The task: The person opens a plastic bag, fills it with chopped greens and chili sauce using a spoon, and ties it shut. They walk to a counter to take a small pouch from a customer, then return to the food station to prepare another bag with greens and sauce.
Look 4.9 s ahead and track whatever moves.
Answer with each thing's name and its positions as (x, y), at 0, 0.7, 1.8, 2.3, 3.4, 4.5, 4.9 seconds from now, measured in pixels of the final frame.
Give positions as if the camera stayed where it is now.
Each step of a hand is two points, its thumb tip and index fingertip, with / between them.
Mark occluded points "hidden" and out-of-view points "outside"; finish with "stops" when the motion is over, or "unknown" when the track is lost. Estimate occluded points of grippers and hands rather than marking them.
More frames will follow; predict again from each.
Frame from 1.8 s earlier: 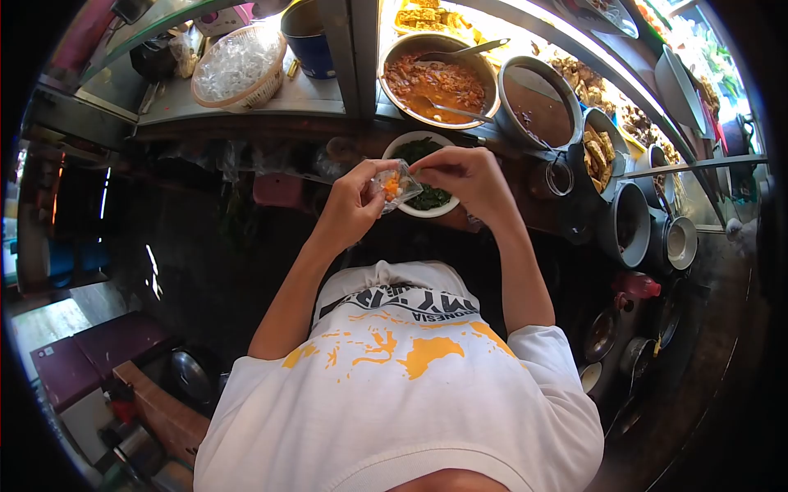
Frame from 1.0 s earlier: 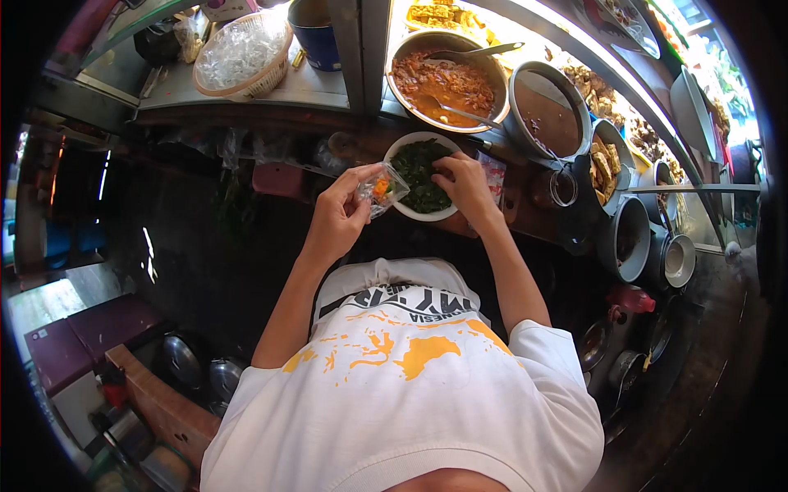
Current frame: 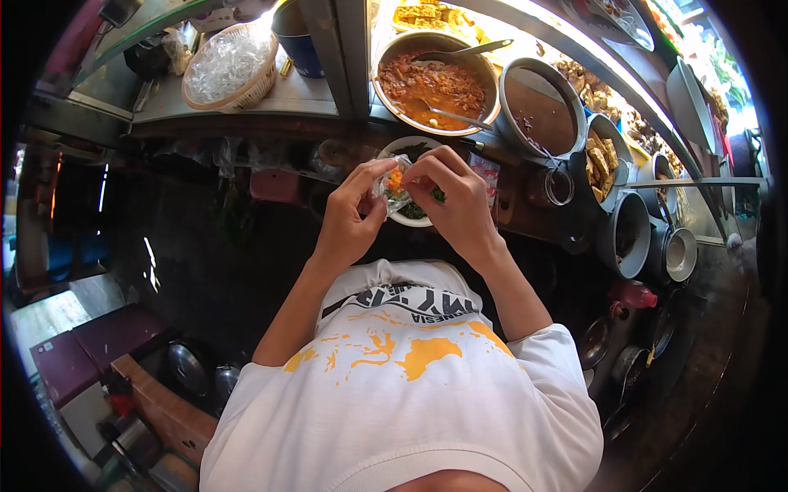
small clear plastic bag: (394, 183) (553, 240) (543, 205) (542, 195) (382, 205) (216, 46) hidden
small metal chili sauce spoon: (553, 177) (553, 177) (579, 197) (577, 198) hidden hidden hidden
left hand: (381, 201)/(395, 163) (529, 241)/(566, 230) (528, 208)/(548, 193) (529, 198)/(545, 181) (348, 207)/(368, 167) (147, 326)/(142, 318) (138, 354)/(134, 349)
right hand: (409, 185)/(410, 177) (568, 174)/(574, 162) (612, 205)/(607, 201) (614, 214)/(611, 210) (427, 190)/(417, 188) (213, 46)/(213, 35) (131, 128)/(128, 120)

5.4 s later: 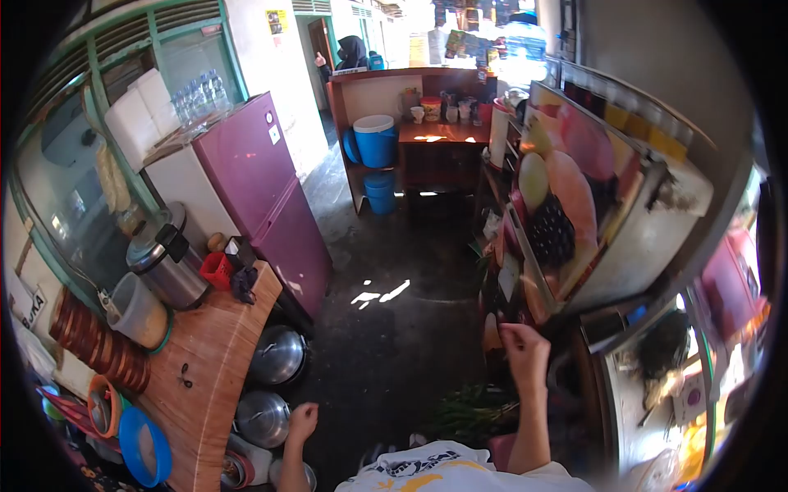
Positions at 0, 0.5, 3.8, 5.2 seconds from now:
left hand: (315, 408)/(317, 407) (328, 391)/(330, 394) (355, 62)/(348, 54) (343, 83)/(344, 83)
right hand: (506, 331)/(506, 326) (371, 227)/(379, 230) (401, 133)/(403, 131) (401, 131)/(403, 131)

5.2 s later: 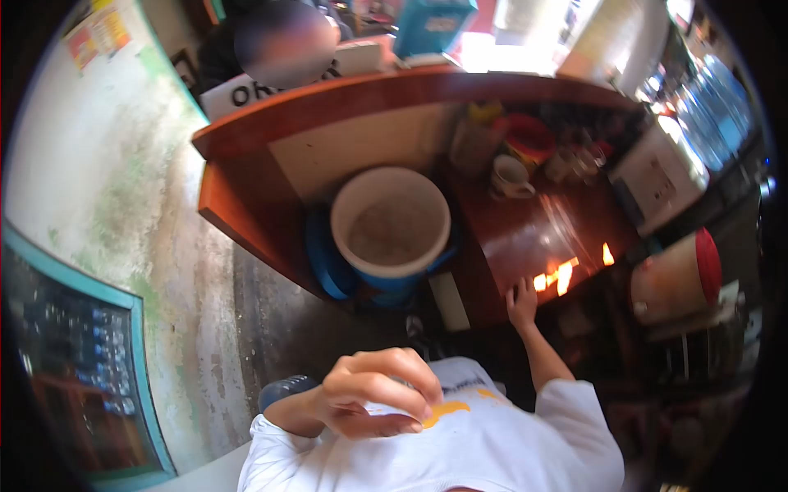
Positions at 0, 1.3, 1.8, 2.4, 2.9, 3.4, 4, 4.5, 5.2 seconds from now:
left hand: (421, 431)/(420, 416) outside unknown
right hand: (512, 288)/(517, 286) outside outside outside unknown

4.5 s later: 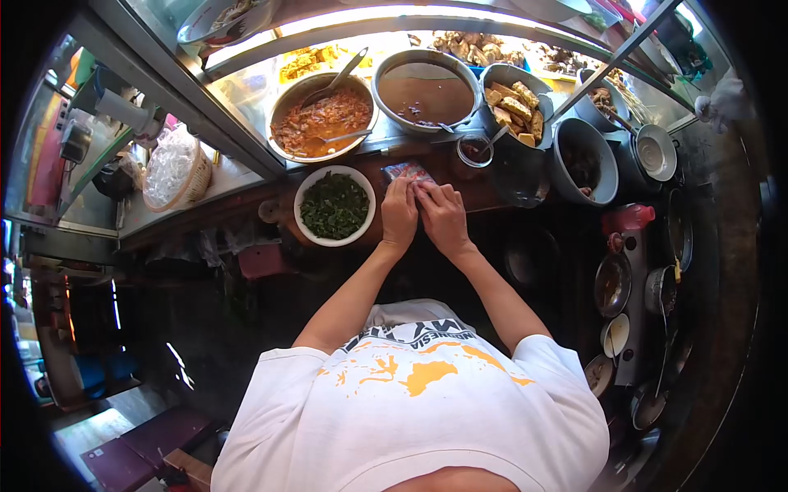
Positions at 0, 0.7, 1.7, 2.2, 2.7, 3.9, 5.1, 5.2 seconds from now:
small clear plastic bag: hidden (414, 183) (427, 192) (445, 214) (399, 220) (247, 300) (231, 281) (237, 280)
left hand: (410, 185)/(411, 181) (409, 179)/(409, 179) (413, 193)/(417, 185) (437, 190)/(428, 164) (393, 160)/(389, 190) (164, 227)/(197, 259) (213, 235)/(222, 228) (209, 215)/(218, 221)
right hand: (425, 203)/(418, 191) (420, 194)/(419, 187) (448, 179)/(454, 176) (464, 171)/(461, 167) (410, 171)/(425, 192) (196, 220)/(212, 221) (230, 212)/(233, 211) (245, 202)/(247, 203)

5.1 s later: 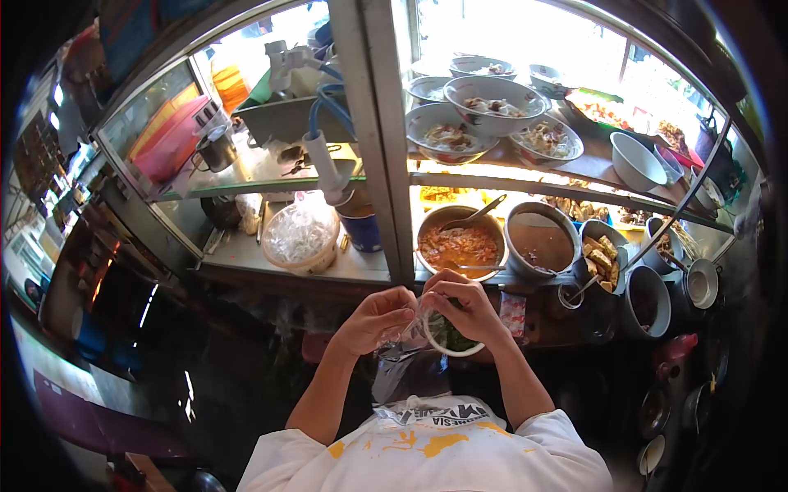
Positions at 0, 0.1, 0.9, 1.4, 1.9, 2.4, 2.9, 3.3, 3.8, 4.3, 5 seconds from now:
small clear plastic bag: (406, 357) (417, 357) (495, 301) (522, 225) (569, 221) (612, 107) (581, 104) (582, 102) (583, 110) (576, 117) (590, 109)
metal serving spoon: hidden hidden hidden hidden hidden hidden hidden (591, 104) (600, 108) (609, 107) (616, 97)
left hand: (409, 314)/(413, 311) (419, 298)/(419, 305) (471, 285)/(466, 281) (476, 199)/(468, 229) (551, 160)/(553, 156) (621, 76)/(621, 80) (587, 72)/(582, 78) (576, 81)/(576, 86) (586, 89)/(587, 91) (586, 94)/(585, 99) (585, 89)/(590, 87)
right hand: (428, 301)/(426, 301) (442, 297)/(439, 299) (528, 265)/(522, 270) (564, 199)/(551, 187) (591, 168)/(573, 166) (672, 88)/(650, 73) (606, 122)/(606, 120) (607, 105)/(601, 101) (612, 114)/(601, 113) (621, 107)/(613, 106) (633, 95)/(627, 95)

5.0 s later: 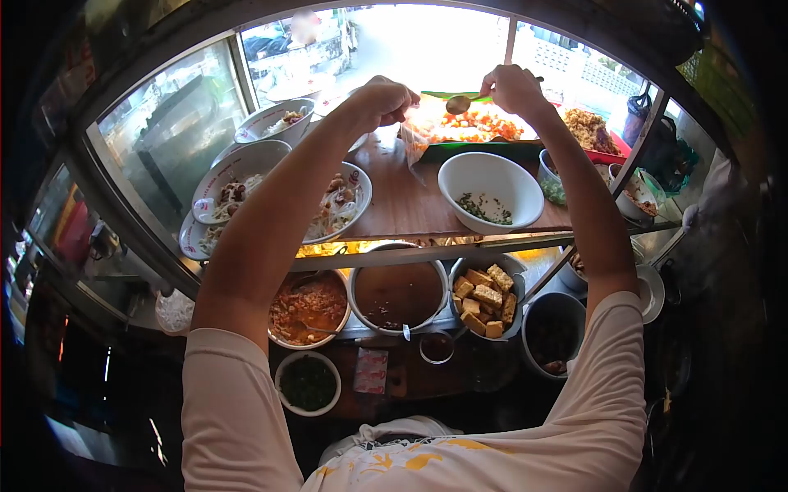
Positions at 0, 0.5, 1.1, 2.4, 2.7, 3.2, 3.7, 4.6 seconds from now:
small clear plastic bag: (415, 133) (273, 314) (239, 404) (245, 409) (247, 408) (242, 407) (298, 428) (416, 383)
left hand: (401, 109)/(418, 101) (231, 288)/(262, 248) (228, 406)/(235, 391) (242, 414)/(241, 394) (243, 414)/(243, 393) (235, 419)/(234, 395) (279, 432)/(296, 417) (405, 388)/(420, 368)
right hand: (497, 91)/(487, 95) (458, 140)/(445, 130) (305, 374)/(302, 370) (257, 403)/(249, 395) (256, 402)/(250, 396) (295, 380)/(287, 375) (400, 361)/(405, 356) (481, 338)/(474, 337)

